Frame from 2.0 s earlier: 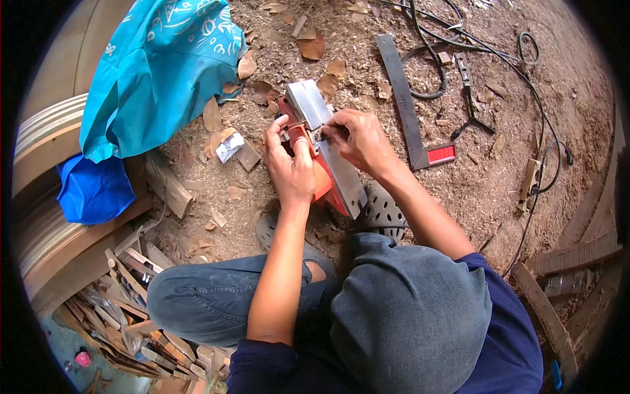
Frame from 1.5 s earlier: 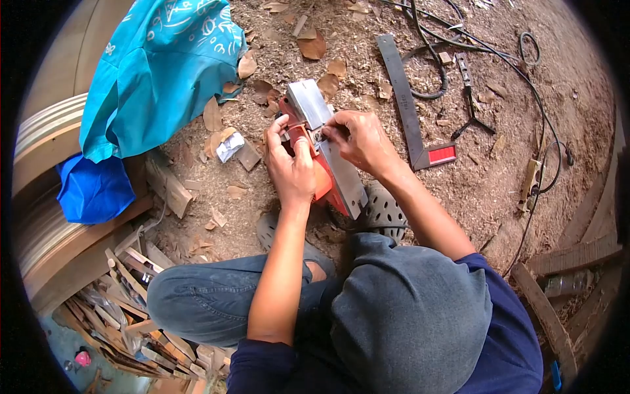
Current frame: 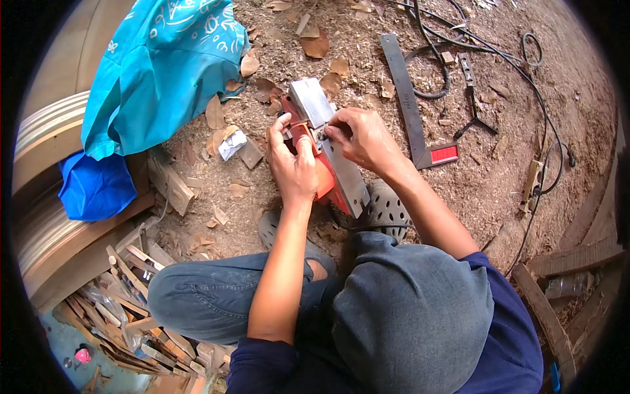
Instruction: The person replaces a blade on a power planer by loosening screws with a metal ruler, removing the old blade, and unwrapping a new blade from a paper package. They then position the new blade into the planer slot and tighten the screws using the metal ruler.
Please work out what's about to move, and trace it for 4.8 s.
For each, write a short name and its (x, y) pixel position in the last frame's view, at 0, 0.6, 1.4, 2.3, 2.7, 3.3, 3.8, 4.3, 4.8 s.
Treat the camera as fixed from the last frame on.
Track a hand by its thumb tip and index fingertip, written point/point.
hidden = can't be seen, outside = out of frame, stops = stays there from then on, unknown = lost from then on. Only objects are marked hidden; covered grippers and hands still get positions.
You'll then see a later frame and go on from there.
right hand: (336, 131)/(336, 125) (337, 130)/(338, 125) (342, 132)/(337, 128) (406, 110)/(407, 100) (456, 107)/(458, 98) (352, 126)/(353, 119) (345, 121)/(347, 124) (345, 122)/(346, 114) (337, 131)/(333, 124)

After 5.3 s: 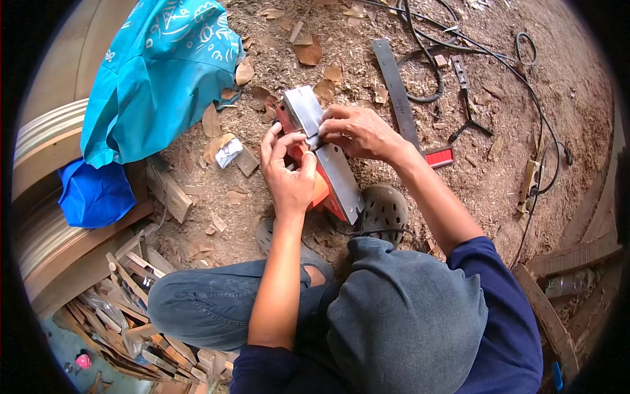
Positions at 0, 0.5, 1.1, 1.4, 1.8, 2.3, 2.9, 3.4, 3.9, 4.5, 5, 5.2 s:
slotted steel planer blade: (312, 141) (314, 140) (316, 137) (316, 135) (314, 136) (315, 135) (316, 133) (316, 120) (353, 110) (375, 135) (381, 140) (382, 140)
left hand: (308, 153)/(300, 135) (311, 149)/(307, 140) (311, 142)/(306, 136) (312, 139)/(307, 132) (300, 135)/(298, 131) (313, 139)/(308, 137) (309, 139)/(303, 137) (305, 128)/(299, 128) (344, 134)/(342, 127) (355, 150)/(371, 148) (360, 151)/(375, 146) (361, 152)/(374, 147)
right hand: (329, 139)/(327, 134) (328, 135)/(326, 131) (325, 132)/(325, 126) (327, 133)/(324, 124) (323, 129)/(320, 122) (327, 130)/(325, 123) (324, 145)/(323, 140) (335, 125)/(338, 119) (350, 133)/(342, 123) (379, 135)/(356, 124) (390, 134)/(361, 127) (396, 137)/(362, 127)

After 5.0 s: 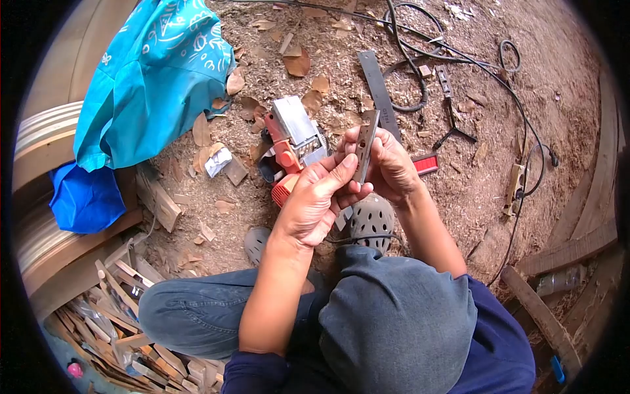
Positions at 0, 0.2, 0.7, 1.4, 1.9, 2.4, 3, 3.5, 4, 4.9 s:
slotted steel planer blade: (366, 147) (367, 147) (370, 148) (358, 144) (344, 161) (344, 162) (336, 175) (342, 173) (359, 152) (377, 160)
left hand: (346, 157)/(361, 152) (347, 158)/(359, 154) (349, 160)/(361, 156) (343, 162)/(353, 149) (332, 161)/(333, 158) (331, 163)/(333, 160) (326, 153)/(329, 167) (304, 139)/(331, 151) (339, 155)/(356, 164) (358, 161)/(367, 173)
right hand: (375, 141)/(347, 135) (380, 143)/(348, 134) (378, 146)/(351, 136) (362, 146)/(365, 145) (344, 171)/(349, 170) (342, 172)/(348, 174) (336, 182)/(349, 183) (344, 174)/(347, 174) (366, 153)/(345, 137) (397, 146)/(357, 139)

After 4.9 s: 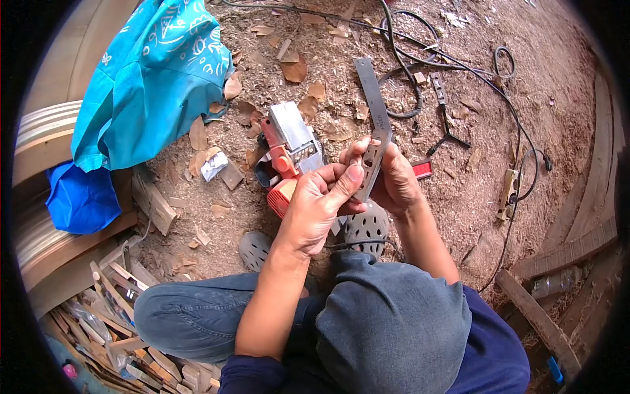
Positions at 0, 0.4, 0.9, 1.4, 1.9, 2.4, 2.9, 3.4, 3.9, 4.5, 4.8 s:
slotted steel planer blade: (372, 165) (371, 166) (376, 168) (347, 152) (330, 155) (348, 106) (109, 152) (159, 349) (161, 341) hidden hidden
metal clamp plate with holes: (438, 89) (438, 89) (438, 89) (440, 88) (444, 98) (420, 76) (94, 109) (157, 349) (161, 340) hidden hidden
left hand: (353, 167)/(361, 178) (350, 168)/(362, 176) (355, 170)/(365, 180) (344, 164)/(336, 165) (338, 156)/(332, 157) (356, 110)/(349, 92) (104, 233)/(98, 161) (161, 351)/(159, 349) (156, 351)/(157, 352) (184, 212)/(173, 199) (214, 178)/(201, 165)
right hand: (392, 152)/(353, 145) (385, 151)/(351, 145) (384, 184)/(350, 138) (442, 93)/(447, 88) (444, 88)/(449, 90) (427, 103)/(412, 82) (86, 145)/(101, 112) (90, 209)/(104, 196) (99, 228)/(108, 208) (236, 125)/(256, 131) (336, 211)/(330, 193)

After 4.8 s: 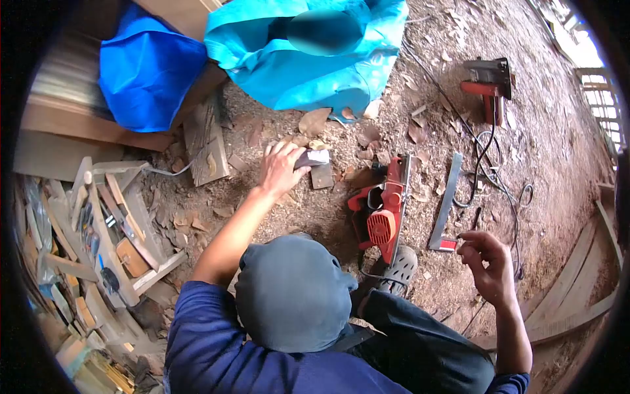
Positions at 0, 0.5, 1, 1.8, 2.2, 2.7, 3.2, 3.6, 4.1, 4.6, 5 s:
white paper blade package: (313, 158) (342, 186) (432, 162) (427, 158) (429, 167) (437, 181) (438, 173) (440, 169) (442, 175) (449, 174) (447, 178)
left hand: (307, 169)/(303, 149) (331, 199)/(329, 174) (428, 138)/(423, 149) (425, 129)/(438, 147) (443, 140)/(433, 167) (445, 143)/(444, 162) (432, 185)/(435, 172) (429, 164)/(437, 163) (443, 179)/(442, 157) (452, 159)/(455, 168) (436, 173)/(434, 168)
right hand: (465, 251)/(464, 239) (400, 236)/(405, 193) (457, 181)/(448, 181) (443, 202)/(447, 197) (445, 194)/(437, 198) (458, 186)/(445, 188) (456, 191)/(445, 190) (452, 194)/(448, 184) (456, 188)/(443, 186) (476, 184)/(458, 181) (479, 190)/(462, 187)

